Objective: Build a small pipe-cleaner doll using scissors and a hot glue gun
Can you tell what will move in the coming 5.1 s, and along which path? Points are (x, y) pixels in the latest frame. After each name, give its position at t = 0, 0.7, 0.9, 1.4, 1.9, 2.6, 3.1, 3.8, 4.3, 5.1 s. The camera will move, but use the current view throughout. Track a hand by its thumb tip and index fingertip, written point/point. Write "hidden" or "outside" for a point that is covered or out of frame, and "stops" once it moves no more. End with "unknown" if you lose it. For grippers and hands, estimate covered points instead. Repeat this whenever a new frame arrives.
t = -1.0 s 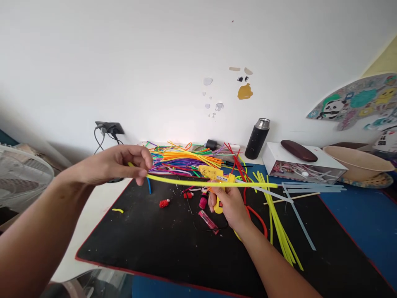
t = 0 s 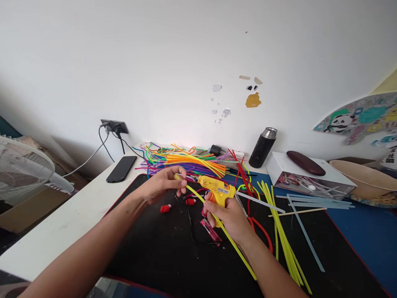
yellow hot glue gun: (218, 189) (219, 188) (225, 184) (219, 188) stops
long yellow pipe cleaner: (218, 221) (212, 214) (193, 231) (188, 229) stops
left hand: (189, 184)/(185, 180) (188, 176)/(189, 180) (191, 182)/(193, 186) (193, 184)/(194, 189) (196, 187)/(193, 194) stops
right hand: (203, 200)/(206, 201) (207, 192)/(207, 200) (214, 187)/(212, 195) (211, 191)/(210, 209) (210, 193)/(213, 216) stops

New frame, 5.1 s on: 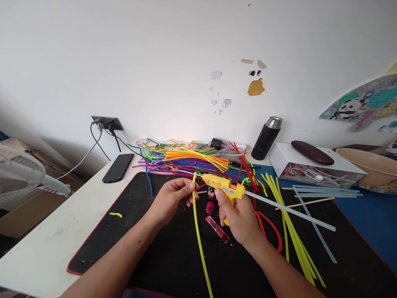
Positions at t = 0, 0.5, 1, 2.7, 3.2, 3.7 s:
right hand: (215, 189)/(221, 213) (216, 189)/(222, 215) (215, 189)/(221, 212) (213, 192)/(208, 199) (216, 190)/(221, 213) (215, 189)/(221, 210)

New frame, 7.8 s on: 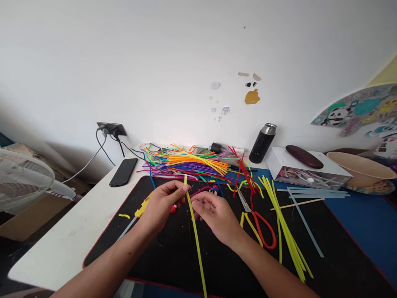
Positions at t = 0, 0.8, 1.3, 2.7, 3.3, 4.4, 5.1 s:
long yellow pipe cleaner: (197, 238) (204, 244) (210, 242) (221, 246) (226, 243) (223, 246) (222, 246)
small red pipe-cleaner doll limb: (173, 209) hidden hidden (174, 205) (192, 191) (190, 194) (190, 194)
left hand: (191, 183)/(187, 192) (197, 196)/(191, 202) (204, 195)/(196, 203) (173, 205)/(170, 205) (196, 192)/(190, 191) (195, 195)/(191, 194) (194, 196)/(191, 195)
right hand: (191, 199)/(190, 202) (192, 207)/(192, 213) (196, 205)/(196, 210) (205, 195)/(205, 203) (200, 203)/(201, 212) (200, 206)/(201, 215) (200, 206)/(201, 215)

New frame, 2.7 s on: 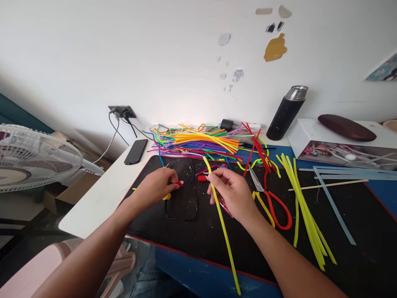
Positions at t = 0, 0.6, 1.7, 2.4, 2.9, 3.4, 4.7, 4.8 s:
small red pipe-cleaner doll limb: (179, 184) (192, 168) (190, 172) (191, 172) (191, 172) (190, 173) (197, 179) (197, 180)
left hand: (179, 183)/(176, 184) (197, 170)/(193, 169) (196, 173)/(194, 173) (195, 174)/(194, 174) (194, 171)/(193, 177) (194, 171)/(191, 179) (200, 179)/(197, 184) (200, 179)/(197, 185)
right hand: (207, 173)/(209, 182) (202, 182)/(204, 190) (202, 184)/(204, 194) (203, 185)/(204, 194) (203, 187)/(204, 195) (202, 188)/(203, 196) (199, 186)/(197, 184) (200, 185)/(198, 184)

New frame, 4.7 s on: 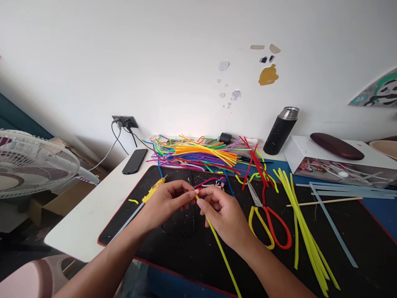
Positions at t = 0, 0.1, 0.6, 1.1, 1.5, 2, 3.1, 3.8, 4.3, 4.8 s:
long yellow pipe cleaner: (220, 246) (221, 246) (222, 247) (223, 252) (222, 251) (203, 251) (197, 262) (205, 256) (216, 250) (221, 247)
small red pipe-cleaner doll limb: (196, 193) (197, 193) (197, 194) (195, 196) (196, 195) (191, 195) (181, 210) (176, 203) (171, 211) (172, 222)
left hand: (199, 192)/(196, 198) (199, 192)/(196, 198) (198, 193)/(196, 198) (197, 194)/(195, 197) (198, 192)/(195, 198) (195, 187)/(191, 194) (186, 202)/(185, 208) (180, 197)/(178, 203) (174, 207)/(173, 212) (178, 218)/(177, 222)
right hand: (198, 200)/(196, 197) (199, 199)/(196, 198) (198, 199)/(197, 201) (197, 200)/(197, 202) (198, 201)/(196, 203) (193, 205)/(193, 208) (182, 228)/(188, 232) (180, 233)/(192, 238) (182, 231)/(193, 237) (185, 218)/(196, 227)

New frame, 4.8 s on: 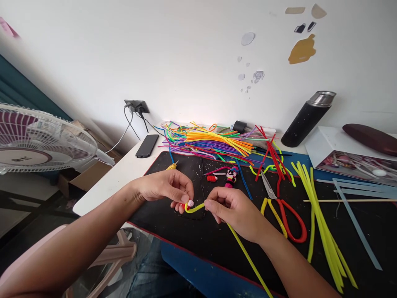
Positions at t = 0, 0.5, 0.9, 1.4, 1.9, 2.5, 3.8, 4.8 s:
long yellow pipe cleaner: (234, 233) (235, 235) (235, 235) (259, 252) (201, 210) (201, 205) (216, 157) (225, 142)
small red pipe-cleaner doll limb: (186, 205) (191, 214) (195, 215) (198, 214) (199, 209) (198, 204) (198, 185) (215, 181)
left hand: (192, 202)/(190, 205) (196, 212)/(193, 215) (201, 217)/(196, 215) (201, 215)/(198, 214) (206, 208)/(202, 208) (204, 203)/(203, 205) (204, 180)/(198, 183) (216, 180)/(213, 180)
right hand: (199, 202)/(209, 212) (203, 199)/(210, 210) (204, 200)/(207, 209) (204, 201)/(206, 210) (204, 200)/(205, 208) (205, 199)/(204, 207) (215, 190)/(209, 190) (218, 184)/(212, 185)

